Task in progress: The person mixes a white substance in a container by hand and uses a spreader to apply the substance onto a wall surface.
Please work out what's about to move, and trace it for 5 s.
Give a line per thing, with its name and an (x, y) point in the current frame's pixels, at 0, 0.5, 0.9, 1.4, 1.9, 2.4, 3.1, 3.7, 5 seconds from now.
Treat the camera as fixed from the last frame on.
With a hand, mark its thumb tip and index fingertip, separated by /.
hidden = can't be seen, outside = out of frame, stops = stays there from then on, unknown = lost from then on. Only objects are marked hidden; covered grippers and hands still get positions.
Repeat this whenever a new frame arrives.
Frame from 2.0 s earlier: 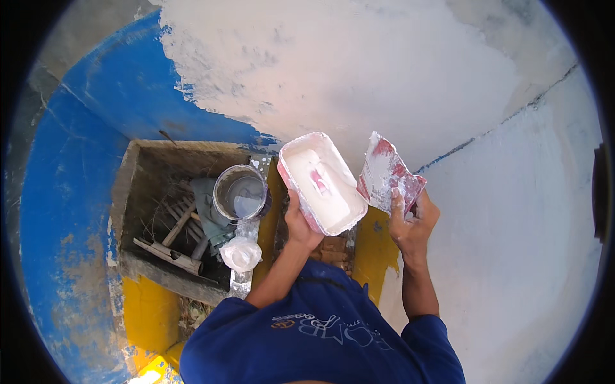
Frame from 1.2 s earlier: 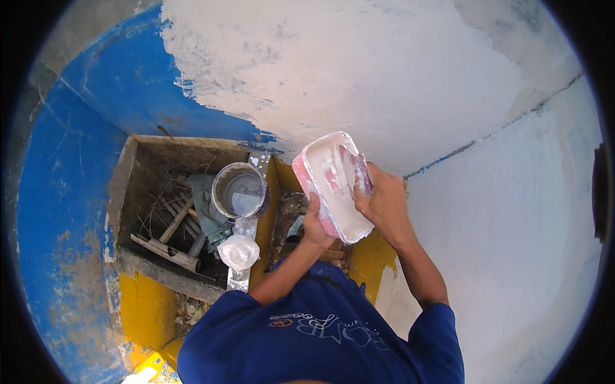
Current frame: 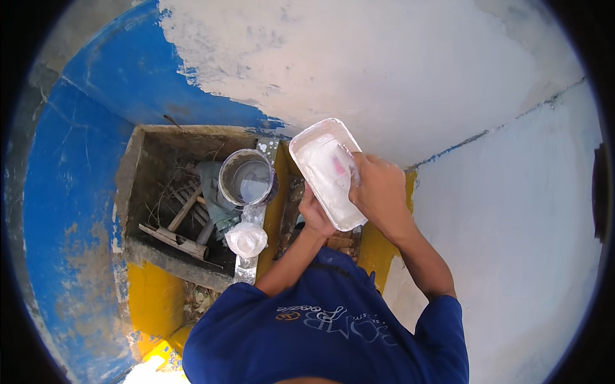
pink plastic putty tub: (329, 174) (330, 175) (328, 178) (335, 180) (331, 177) (321, 178) (307, 179) (296, 181) (292, 186)
red putty spreader: (348, 165) (329, 180) (331, 183) (350, 183) (409, 135) hidden hidden hidden outside
right hand: (355, 175)/(354, 161) (339, 189)/(341, 179) (342, 190)/(341, 184) (354, 177)/(353, 174) (429, 138)/(422, 128) unknown

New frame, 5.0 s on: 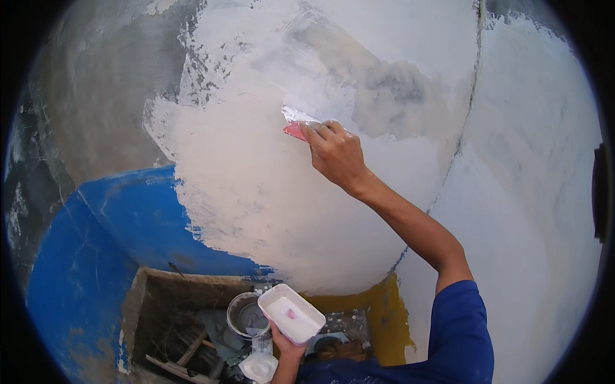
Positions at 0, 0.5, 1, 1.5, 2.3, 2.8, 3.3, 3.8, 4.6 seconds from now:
red putty spreader: (304, 125) (309, 142) (334, 122) (387, 46) (307, 117) (315, 145) (342, 135) (325, 42) (342, 86)
right hand: (320, 137)/(308, 120) (325, 149)/(311, 134) (347, 133)/(330, 123) (395, 66)/(382, 51) (327, 116)/(310, 112) (335, 147)/(320, 137) (359, 143)/(344, 134) (346, 61)/(330, 50) (359, 101)/(343, 86)

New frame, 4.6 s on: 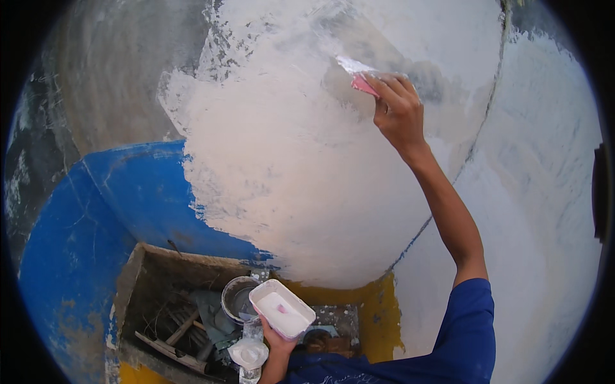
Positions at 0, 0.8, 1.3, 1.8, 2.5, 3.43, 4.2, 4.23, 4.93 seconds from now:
red putty spreader: (365, 78) (356, 136) (378, 39) (338, 143) (354, 80) (347, 114) (325, 178) (323, 180) (329, 140)
right hand: (380, 94)/(366, 78) (360, 157)/(345, 140) (394, 62)/(378, 46) (347, 165)/(332, 148) (370, 103)/(353, 85) (361, 138)/(344, 115) (335, 192)/(320, 174) (334, 196)/(319, 179) (341, 159)/(326, 141)

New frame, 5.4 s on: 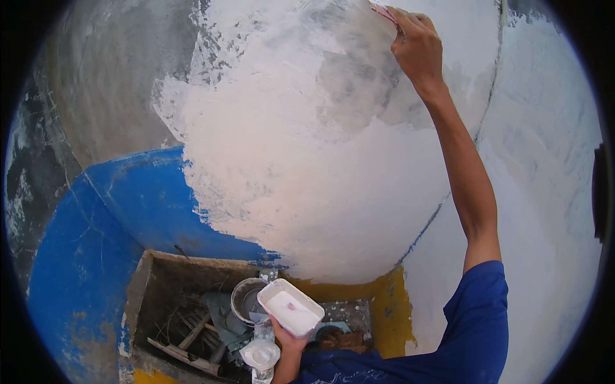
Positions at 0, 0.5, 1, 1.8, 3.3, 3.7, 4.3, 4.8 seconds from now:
red putty spreader: (384, 12) (406, 11) (369, 5) (298, 100) (336, 44) outside (407, 7) (357, 27)
right hand: (400, 27)/(388, 7) (415, 26)/(405, 5) (383, 28)/(368, 10) (319, 114)/(298, 98) (341, 71)/(327, 48) (408, 11)/outside (412, 21)/(406, 3) (365, 49)/(354, 30)

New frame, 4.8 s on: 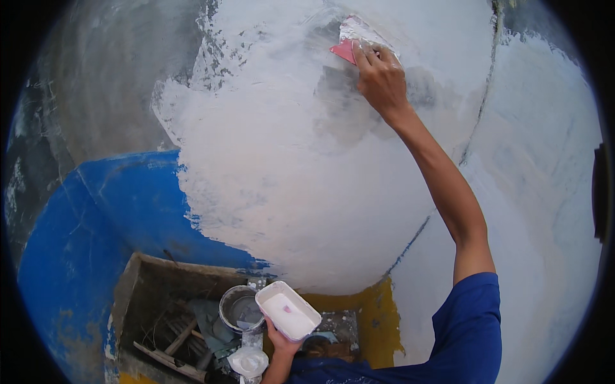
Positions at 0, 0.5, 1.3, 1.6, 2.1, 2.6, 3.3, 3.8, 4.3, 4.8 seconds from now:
pink plastic putty tub: (288, 311) (285, 315) (284, 315) (283, 315) (279, 315) (285, 306) (295, 318) (304, 313) (300, 316) (280, 315)
red putty spreader: (359, 42) (387, 27) (424, 33) (305, 58) (314, 60) (314, 270) (293, 319) (316, 316) (379, 99) (271, 65)
left hand: (264, 315)/(282, 302) (262, 322)/(280, 308) (260, 321)/(278, 308) (260, 321)/(279, 308) (256, 321)/(274, 308) (261, 313)/(279, 299) (269, 322)/(286, 308) (278, 314)/(297, 303) (274, 317)/(293, 307) (255, 317)/(273, 305)
right hand: (365, 64)/(357, 45) (392, 37)/(387, 23) (426, 44)/(425, 32) (320, 75)/(311, 62) (328, 82)/(317, 66) (325, 267)/(320, 267) (302, 326)/(301, 314) (322, 309)/(316, 308) (387, 105)/(385, 99) (288, 85)/(281, 71)

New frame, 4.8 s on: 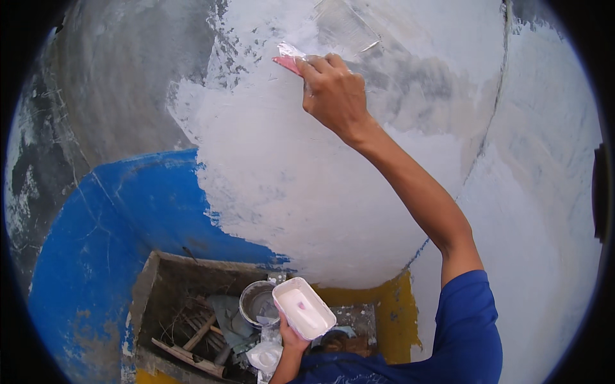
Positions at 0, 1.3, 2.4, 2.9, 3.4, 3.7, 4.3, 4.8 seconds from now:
red putty spreader: (292, 60) (406, 20) (332, 59) (419, 19) (390, 65) (360, 97) (324, 115) (361, 134)
right hand: (311, 79)/(303, 64) (415, 40)/(409, 19) (337, 81)/(327, 65) (424, 34)/(422, 18) (389, 83)/(384, 64) (370, 112)/(360, 95) (335, 134)/(322, 121) (368, 155)/(361, 140)

